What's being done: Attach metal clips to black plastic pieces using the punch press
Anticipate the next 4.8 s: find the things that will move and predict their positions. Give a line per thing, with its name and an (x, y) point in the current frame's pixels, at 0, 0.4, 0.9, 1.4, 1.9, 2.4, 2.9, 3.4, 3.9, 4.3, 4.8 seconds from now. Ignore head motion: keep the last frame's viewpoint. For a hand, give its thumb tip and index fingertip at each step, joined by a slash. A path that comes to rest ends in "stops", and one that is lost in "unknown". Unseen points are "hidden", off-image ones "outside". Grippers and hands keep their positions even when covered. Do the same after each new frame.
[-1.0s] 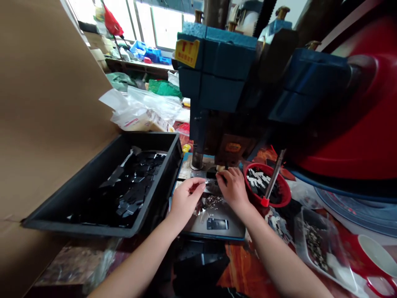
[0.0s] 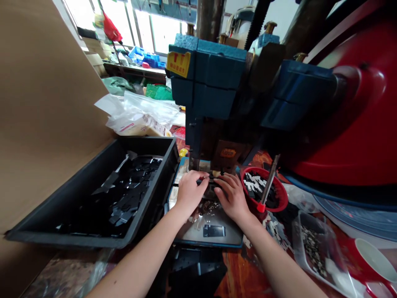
left hand: (207, 178)/(209, 176) (206, 177)/(209, 175) (206, 178)/(209, 176) (205, 177)/(210, 175) (197, 189)/(200, 187) (184, 211)/(186, 200) (177, 209)/(180, 201) (193, 217)/(196, 214) (209, 240)/(206, 229) (206, 236)/(206, 227) (199, 229)/(202, 223)
right hand: (217, 189)/(214, 180) (212, 190)/(211, 181) (216, 191)/(214, 180) (215, 189)/(212, 181) (266, 212)/(250, 206) (259, 206)/(244, 211) (219, 182)/(221, 177) (263, 192)/(265, 189) (211, 220)/(209, 224) (217, 184)/(213, 184) (222, 218)/(215, 215)

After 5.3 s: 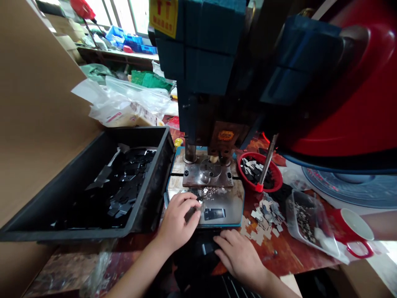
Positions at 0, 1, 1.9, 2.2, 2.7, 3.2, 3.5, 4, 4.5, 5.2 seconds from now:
flat black plastic piece: (210, 248) (214, 212) (210, 197) (211, 176) (210, 165) stops
left hand: (197, 210)/(200, 207) (204, 205)/(209, 203) (206, 202)/(206, 192) (208, 177)/(208, 173) (206, 163)/(208, 159) (195, 200)/(196, 191) (196, 201)/(197, 193) (198, 193)/(200, 189) (198, 193)/(201, 189) (207, 164)/(208, 162)
right hand: (220, 249)/(214, 241) (223, 207)/(220, 215) (217, 199)/(216, 205) (218, 176)/(215, 176) (215, 164)/(213, 160) (234, 195)/(230, 195) (230, 203)/(223, 196) (236, 214)/(231, 215) (211, 167)/(210, 167) (219, 173)/(215, 165)

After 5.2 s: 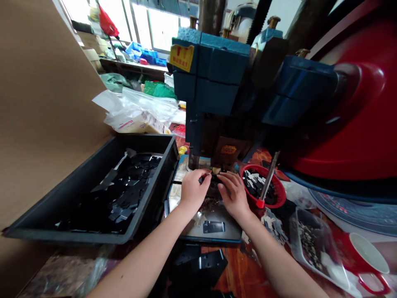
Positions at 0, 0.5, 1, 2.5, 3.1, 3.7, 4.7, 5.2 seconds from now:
flat black plastic piece: (213, 177) (212, 177) (212, 178) (211, 178) (248, 184) hidden hidden hidden
left hand: (209, 175)/(210, 174) (207, 175)/(208, 173) (207, 176)/(210, 173) (189, 202)/(190, 194) (205, 220)/(209, 217) (209, 233)/(209, 225) (204, 204)/(204, 222) (202, 203)/(206, 216)
right hand: (221, 185)/(217, 177) (217, 186)/(214, 177) (214, 186)/(213, 178) (258, 201)/(247, 200) (249, 180)/(249, 182) (215, 211)/(213, 213) (218, 206)/(212, 200) (222, 210)/(213, 210)

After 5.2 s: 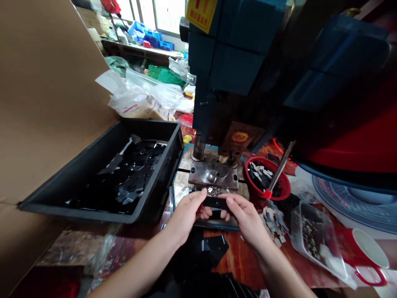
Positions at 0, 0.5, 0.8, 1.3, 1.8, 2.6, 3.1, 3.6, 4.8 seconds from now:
flat black plastic piece: (215, 203) (218, 197) (218, 195) (217, 192) (218, 166) stops
left hand: (207, 190)/(210, 203) (209, 198)/(211, 191) (206, 195)/(209, 188) (209, 191)/(212, 187) (212, 163)/(215, 161) (199, 206)/(204, 199) (193, 217)/(200, 212) (194, 187)/(197, 184) (213, 163)/(214, 164)
right hand: (227, 198)/(217, 197) (227, 204)/(226, 190) (226, 201)/(224, 189) (226, 195)/(222, 191) (223, 164)/(222, 164) (238, 196)/(235, 191) (231, 213)/(229, 202) (239, 233)/(232, 230) (225, 172)/(220, 165)

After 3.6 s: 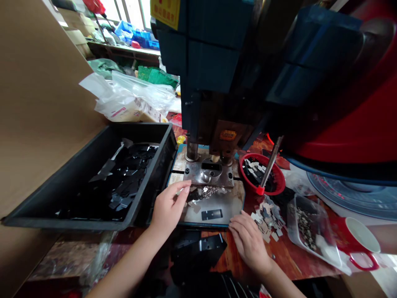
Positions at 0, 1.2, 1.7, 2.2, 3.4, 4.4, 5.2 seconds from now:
flat black plastic piece: (211, 166) (212, 166) (211, 165) (211, 166) (260, 175) hidden hidden
flat black plastic piece: (212, 214) (212, 214) (212, 214) (212, 214) (212, 215) (195, 211) (191, 207)
left hand: (188, 188)/(191, 185) (206, 163)/(207, 164) (206, 162)/(207, 162) (194, 164)/(195, 161) (205, 217)/(205, 214) (187, 209)/(190, 207) (183, 206)/(185, 203)
right hand: (235, 231)/(229, 229) (219, 171)/(214, 165) (222, 175)/(211, 168) unknown

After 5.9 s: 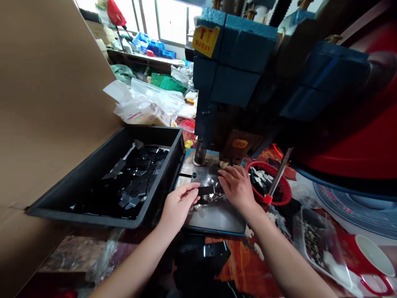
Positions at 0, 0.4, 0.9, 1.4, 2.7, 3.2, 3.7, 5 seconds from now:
flat black plastic piece: (205, 190) (210, 189) (214, 199) (218, 170) stops
left hand: (199, 189)/(200, 186) (203, 190)/(204, 182) (205, 202)/(209, 190) (215, 169)/(217, 167) (201, 232)/(207, 213) (200, 212)/(207, 203) (203, 199)/(206, 196) (213, 168)/(217, 166)
right hand: (221, 177)/(218, 171) (220, 189)/(217, 180) (224, 203)/(219, 202) (224, 171)/(223, 170) (229, 218)/(227, 206) (231, 211)/(227, 211) (220, 175)/(217, 173) (220, 179)/(218, 174)

